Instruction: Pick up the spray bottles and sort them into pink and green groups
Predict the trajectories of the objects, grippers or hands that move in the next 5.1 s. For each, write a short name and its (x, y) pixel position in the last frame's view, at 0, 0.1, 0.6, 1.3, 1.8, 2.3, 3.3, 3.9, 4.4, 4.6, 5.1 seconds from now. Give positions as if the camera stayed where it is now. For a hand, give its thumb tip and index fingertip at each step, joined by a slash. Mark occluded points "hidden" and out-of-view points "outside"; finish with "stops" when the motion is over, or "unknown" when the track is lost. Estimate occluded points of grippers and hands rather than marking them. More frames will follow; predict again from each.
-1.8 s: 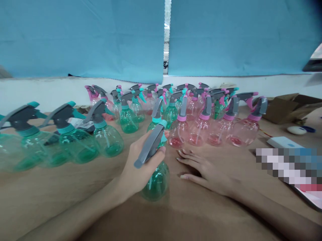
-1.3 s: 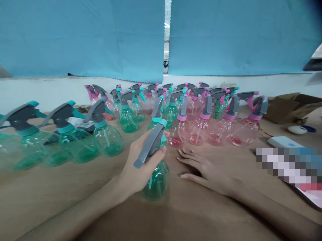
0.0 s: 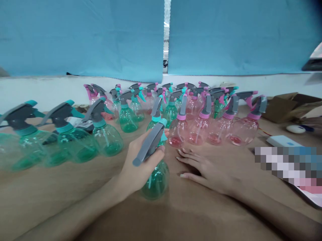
green spray bottle: (154, 167) (154, 167) (154, 167) (154, 167) (153, 169) (155, 167) (155, 167) (155, 168) (155, 167) (155, 167) (131, 168)
left hand: (161, 147)/(161, 149) (161, 146)/(162, 148) (161, 146)/(160, 150) (161, 146)/(161, 150) (159, 150)/(163, 150) (163, 146)/(161, 149) (164, 146)/(162, 147) (163, 147)/(162, 149) (163, 146)/(165, 140) (162, 145)/(166, 135) (146, 148)/(137, 126)
right hand: (184, 178)/(177, 158) (184, 178)/(176, 158) (184, 177)/(176, 158) (184, 178)/(177, 158) (184, 177)/(177, 158) (183, 178)/(177, 158) (184, 177)/(177, 158) (184, 178)/(176, 159) (183, 177)/(176, 158) (181, 183)/(174, 158) (125, 189)/(139, 156)

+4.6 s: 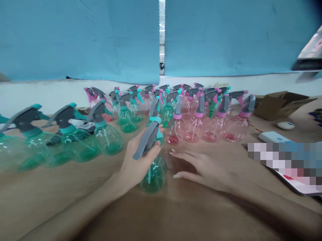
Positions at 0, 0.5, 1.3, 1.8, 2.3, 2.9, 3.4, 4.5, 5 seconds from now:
green spray bottle: (152, 161) (134, 162) (133, 136) (132, 133) (130, 129) stops
green spray bottle: (152, 119) (152, 119) (152, 119) (152, 119) (152, 119) (152, 130) (155, 158) (160, 160) (161, 159)
left hand: (159, 142)/(162, 132) (144, 144)/(136, 125) (104, 174)/(113, 170) (106, 174)/(113, 170) (109, 171)/(114, 169) (119, 173)/(124, 171) (168, 146)/(161, 125) (169, 148)/(174, 138) (166, 150)/(172, 146)
right hand: (177, 177)/(171, 155) (126, 182)/(139, 153) (125, 143)/(137, 130) (128, 140)/(137, 123) (155, 135)/(162, 123) (146, 134)/(159, 124) (148, 168)/(163, 149) (181, 177)/(174, 158) (181, 178)/(174, 157)

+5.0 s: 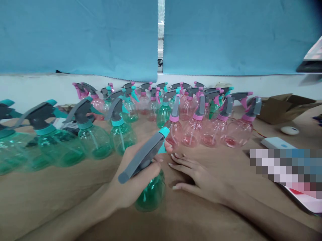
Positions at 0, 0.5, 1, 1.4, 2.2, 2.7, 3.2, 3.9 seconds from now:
left hand: (157, 162)/(165, 156) (155, 157)/(158, 152) (158, 157)/(155, 161) stops
right hand: (176, 190)/(169, 164) (176, 196)/(166, 171) (175, 191)/(168, 165) unknown

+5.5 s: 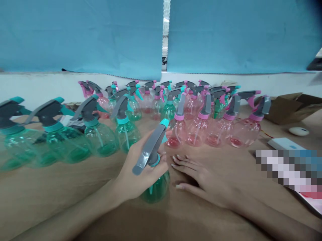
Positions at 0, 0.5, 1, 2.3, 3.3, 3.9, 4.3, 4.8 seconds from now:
left hand: (164, 157)/(168, 142) (163, 161)/(169, 147) (163, 159)/(164, 158) (161, 160)/(165, 151) (166, 156)/(168, 146) (166, 156)/(168, 146) (165, 156)/(167, 148) (165, 159)/(165, 153)

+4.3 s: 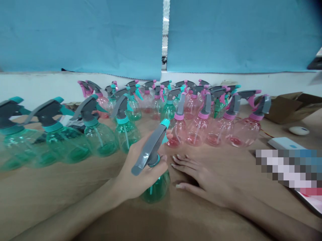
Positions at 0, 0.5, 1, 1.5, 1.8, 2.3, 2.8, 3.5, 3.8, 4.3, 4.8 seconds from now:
green spray bottle: (154, 169) (153, 171) (155, 168) (152, 171) (150, 164) (150, 135) (152, 129) (151, 125) stops
pink spray bottle: (178, 125) (178, 125) (178, 125) (178, 125) (178, 125) (178, 125) (178, 125) (178, 125) (175, 126) (179, 133) (182, 177)
left hand: (165, 156)/(167, 147) (165, 159)/(165, 153) (168, 153)/(169, 135) (175, 158)/(164, 125) (142, 169)/(142, 151) (136, 187)/(143, 174) (139, 183)/(145, 171) (155, 169)/(160, 162) (167, 165)/(171, 160) (171, 163)/(175, 159) (200, 159)/(192, 130)
right hand: (180, 189)/(172, 164) (180, 189)/(172, 164) (179, 192)/(171, 164) (144, 207)/(154, 157) (142, 178)/(151, 152) (147, 146)/(154, 130) (148, 138)/(157, 125) (181, 133)/(186, 121) (167, 130)/(180, 116) (172, 134)/(182, 127) (168, 186)/(182, 162)

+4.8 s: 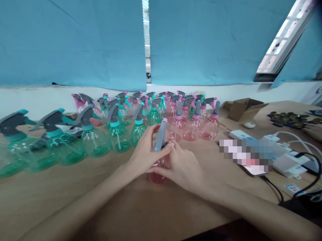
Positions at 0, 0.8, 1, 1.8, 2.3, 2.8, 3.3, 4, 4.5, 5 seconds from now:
pink spray bottle: (159, 157) (148, 154) (149, 151) stops
left hand: (170, 144)/(165, 127) (153, 140)/(157, 131) (155, 139)/(159, 130) (154, 144)/(157, 142) (154, 141)/(158, 132) (156, 140)/(159, 132) (156, 140)/(159, 131) (156, 140)/(158, 134) (154, 142)/(156, 139) (155, 139)/(155, 138)
right hand: (151, 166)/(162, 151) (165, 161)/(162, 150) (164, 163)/(161, 151) (166, 166)/(162, 151) stops

